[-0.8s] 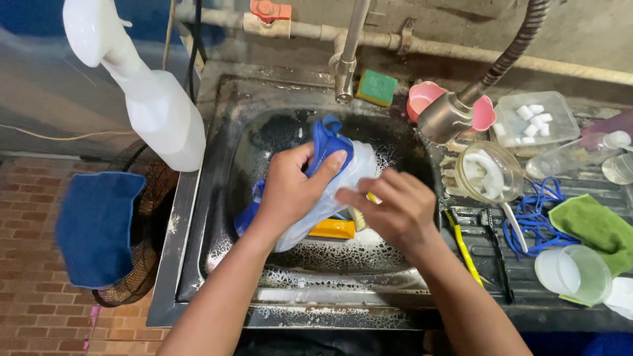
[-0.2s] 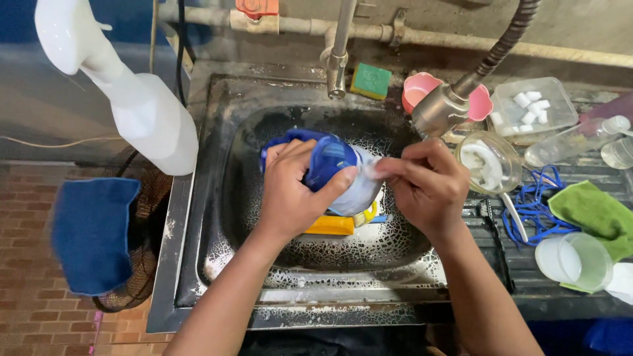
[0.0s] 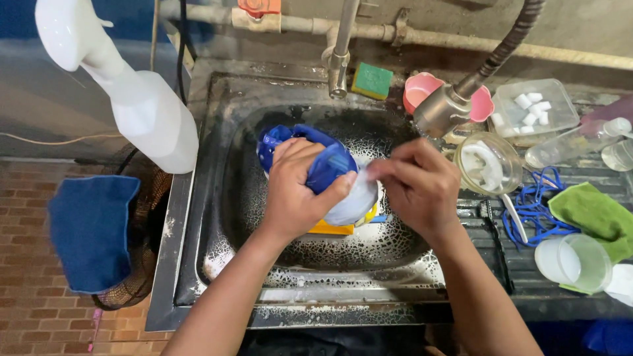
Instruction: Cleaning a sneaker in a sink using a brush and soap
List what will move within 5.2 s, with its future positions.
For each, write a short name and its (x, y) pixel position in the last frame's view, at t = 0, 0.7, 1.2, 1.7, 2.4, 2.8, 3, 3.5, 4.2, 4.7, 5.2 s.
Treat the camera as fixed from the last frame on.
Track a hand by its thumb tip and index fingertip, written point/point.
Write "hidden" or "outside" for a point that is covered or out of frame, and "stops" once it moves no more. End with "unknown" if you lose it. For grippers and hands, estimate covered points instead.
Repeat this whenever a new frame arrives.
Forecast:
blue and white sneaker: (332, 172) (328, 182) (320, 174) (318, 175) (326, 179) (322, 176) (322, 174) (322, 176) (324, 177) (324, 173) (329, 170)
small white sponge piece: (364, 175) (343, 216) (343, 206) (346, 200) (363, 195) (347, 210) (345, 211) (341, 207) (343, 221) (380, 177) (360, 181)
left hand: (353, 179)/(336, 177) (323, 157)/(311, 175) (309, 150)/(304, 164) (301, 157)/(311, 160) (309, 162)/(314, 166) (307, 160)/(309, 166) (307, 158)/(311, 165) (301, 154)/(307, 162) (294, 163)/(312, 163) (312, 175)/(307, 175) (339, 184)/(326, 181)
right hand: (370, 172)/(365, 180) (354, 205)/(353, 212) (357, 200)/(355, 207) (346, 205)/(356, 208) (358, 202)/(364, 205) (356, 206)/(352, 210) (362, 210)/(353, 211) (352, 206)/(349, 208) (348, 221)/(352, 221) (374, 192)/(380, 203) (368, 186)/(361, 189)

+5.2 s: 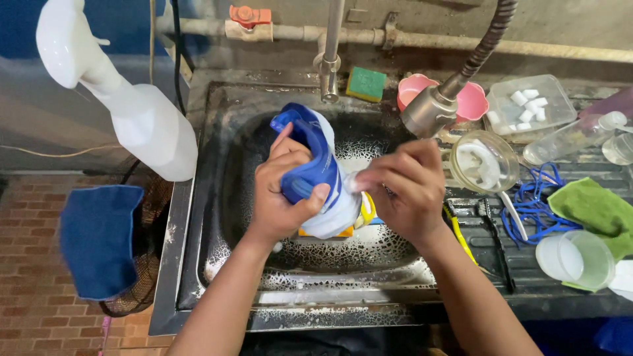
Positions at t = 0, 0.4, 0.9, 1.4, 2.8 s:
blue and white sneaker: (321, 173) (327, 184) (313, 173) (311, 171) (286, 167)
small white sponge piece: (351, 183) (347, 214) (354, 188) (352, 199) (364, 163)
left hand: (331, 186)/(319, 184) (305, 204)/(304, 199) (280, 187)/(287, 184) (281, 182)/(280, 177) (250, 152)/(270, 131)
right hand: (358, 188)/(352, 191) (351, 202)/(350, 201) (353, 198)/(353, 195) (355, 203)/(352, 207) (368, 158)/(362, 161)

